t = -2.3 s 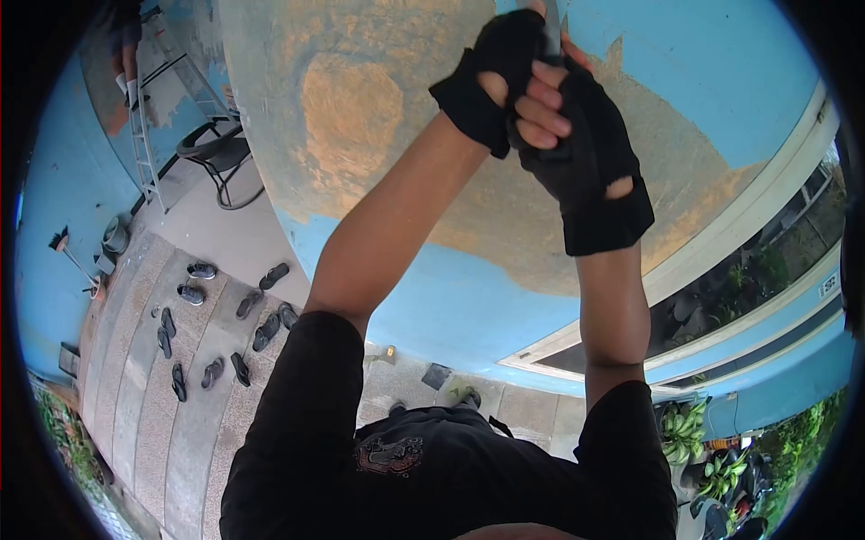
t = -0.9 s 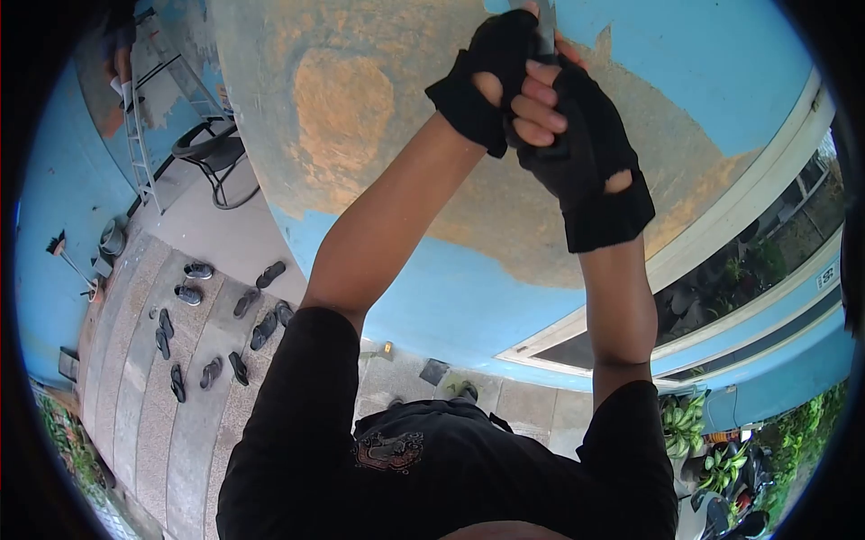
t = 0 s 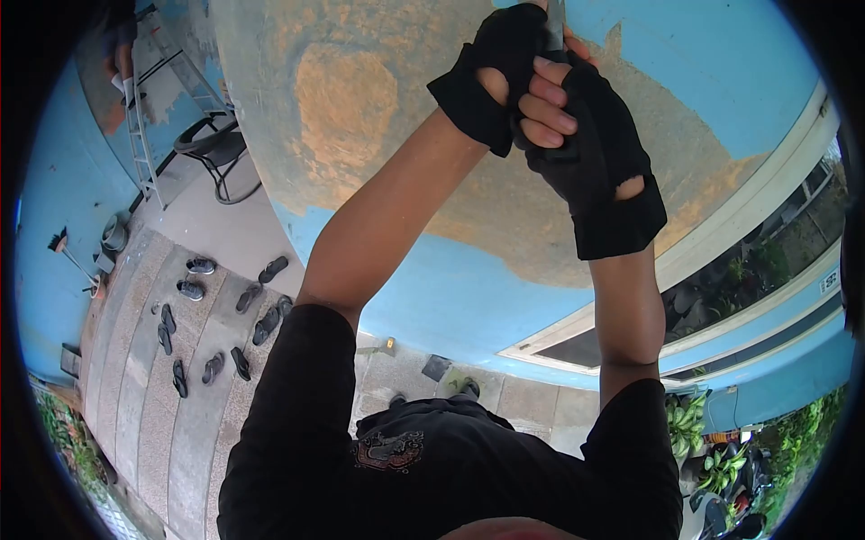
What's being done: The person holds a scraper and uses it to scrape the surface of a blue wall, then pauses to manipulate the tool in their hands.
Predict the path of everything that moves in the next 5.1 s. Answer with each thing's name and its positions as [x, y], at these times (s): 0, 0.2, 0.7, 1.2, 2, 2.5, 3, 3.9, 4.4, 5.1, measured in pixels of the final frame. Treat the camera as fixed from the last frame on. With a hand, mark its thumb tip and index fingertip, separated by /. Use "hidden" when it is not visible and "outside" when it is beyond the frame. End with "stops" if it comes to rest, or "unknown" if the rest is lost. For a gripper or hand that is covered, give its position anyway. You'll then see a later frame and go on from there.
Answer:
metal paint scraper with black handle: [554, 32] [555, 32] [547, 30] [549, 28] [543, 28] [543, 32] [521, 238] [541, 159] [547, 40] [549, 42]
left hand: [537, 8]/[577, 33] [534, 3]/[570, 31] outside/[543, 36] outside/[555, 34] [526, 0]/[581, 52] [527, 9]/[559, 56] [522, 200]/[536, 242] [540, 106]/[560, 156] outside/[574, 37] outside/[574, 27]
right hand: [547, 63]/[556, 35] [547, 61]/[554, 28] [545, 57]/[556, 29] [545, 55]/[557, 34] [535, 58]/[541, 25] [536, 71]/[550, 45] [514, 277]/[513, 270] [532, 209]/[537, 223] [540, 82]/[564, 72] [541, 83]/[561, 69]

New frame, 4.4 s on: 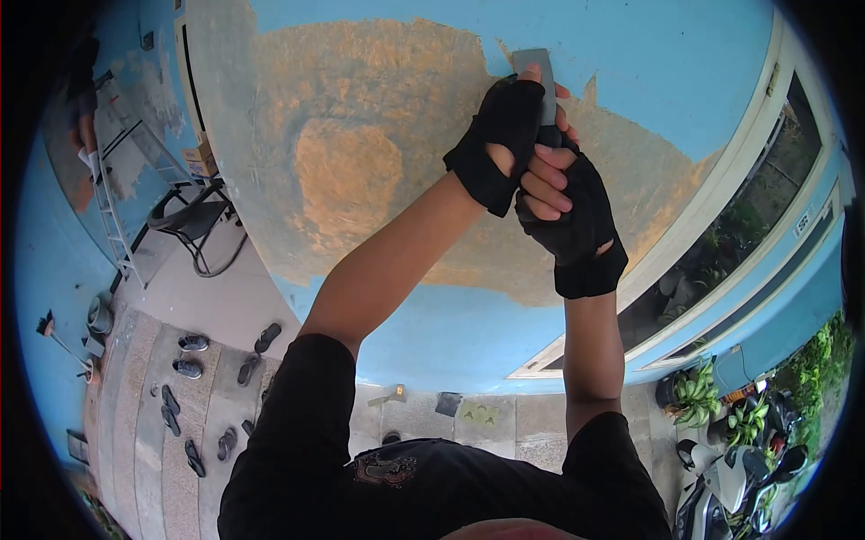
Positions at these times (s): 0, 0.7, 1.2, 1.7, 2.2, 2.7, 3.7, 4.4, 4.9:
metal paint scraper with black handle: [545, 108] [548, 111] [546, 106] [544, 101] [537, 96] [543, 97] [550, 90] [549, 98] [548, 103]
left hand: [530, 67]/[562, 97] [536, 69]/[561, 88] [533, 70]/[556, 87] [526, 72]/[553, 112] [523, 58]/[543, 96] [522, 68]/[547, 94] [523, 56]/[551, 85] [528, 67]/[549, 89] [529, 80]/[547, 99]
right hand: [546, 150]/[564, 138] [549, 152]/[563, 138] [543, 152]/[558, 136] [543, 142]/[559, 128] [530, 136]/[549, 120] [541, 140]/[558, 123] [541, 128]/[561, 115] [542, 139]/[562, 124] [537, 135]/[553, 117]

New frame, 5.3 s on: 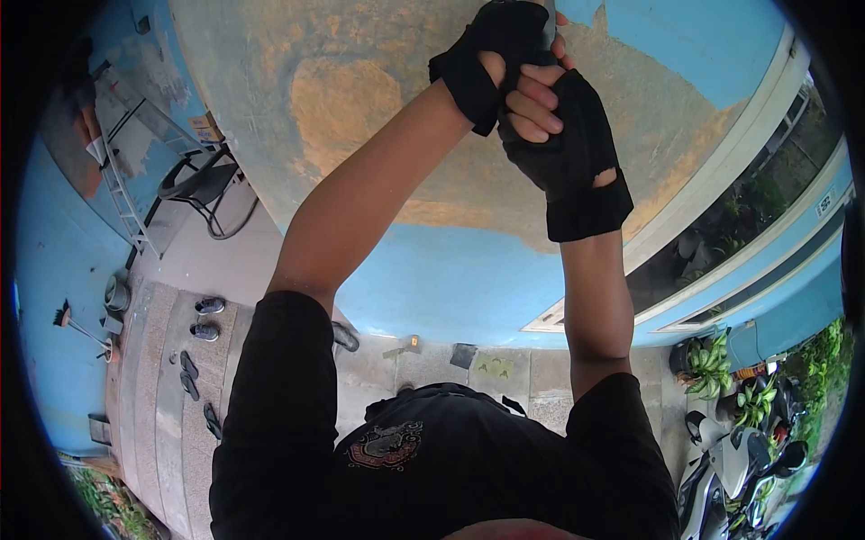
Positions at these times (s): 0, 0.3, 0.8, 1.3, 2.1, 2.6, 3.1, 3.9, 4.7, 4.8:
metal paint scraper with black handle: [547, 32] [546, 24] [541, 21] [535, 19] [562, 268] [577, 313] [528, 316] [407, 302] [279, 314] [327, 305]
left hand: [530, 0]/[549, 27] [528, 6]/[539, 32] outside/[549, 19] outside/[509, 30] [496, 295]/[532, 298] [471, 311]/[516, 300] [491, 359]/[535, 322] [422, 322]/[451, 332] [427, 355]/[438, 343] [426, 352]/[433, 339]
right hand: [533, 64]/[557, 44] [534, 57]/[554, 42] [529, 51]/[547, 37] [524, 46]/[545, 43] [531, 293]/[553, 269] [560, 330]/[580, 301] [524, 348]/[535, 321] [406, 333]/[409, 304] [288, 354]/[279, 323] [342, 337]/[331, 310]

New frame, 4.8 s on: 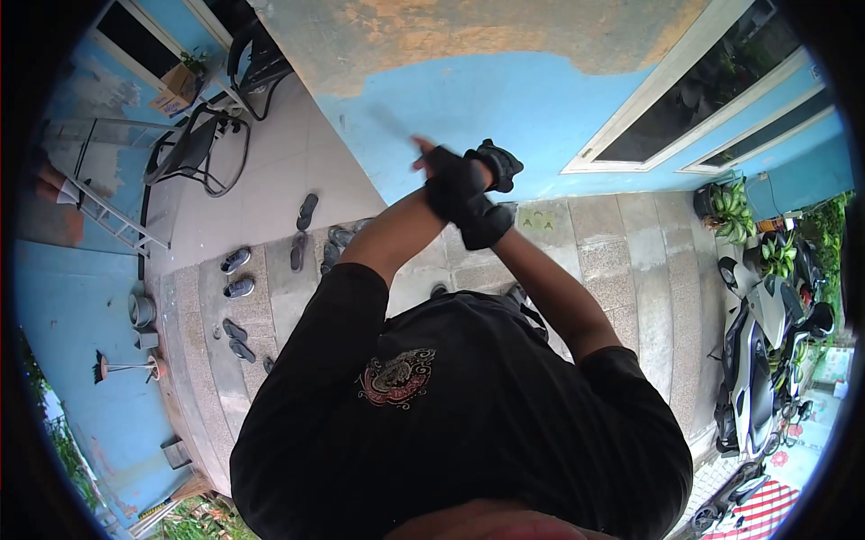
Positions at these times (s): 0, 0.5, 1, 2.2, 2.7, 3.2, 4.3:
metal paint scraper with black handle: [408, 139] [348, 194] [512, 135] [569, 125] [547, 69] [535, 46] [575, 60]
left hand: [499, 186]/[501, 174] [498, 211]/[509, 176] [517, 168]/[524, 157] [587, 140]/[581, 145] [567, 82]/[564, 87] [550, 68]/[543, 59] [590, 71]/[581, 65]
right hand: [432, 170]/[415, 141] [384, 216]/[363, 181] [513, 159]/[515, 133] [604, 130]/[577, 116] [627, 75]/[574, 57] [607, 63]/[544, 42] [669, 64]/[597, 36]

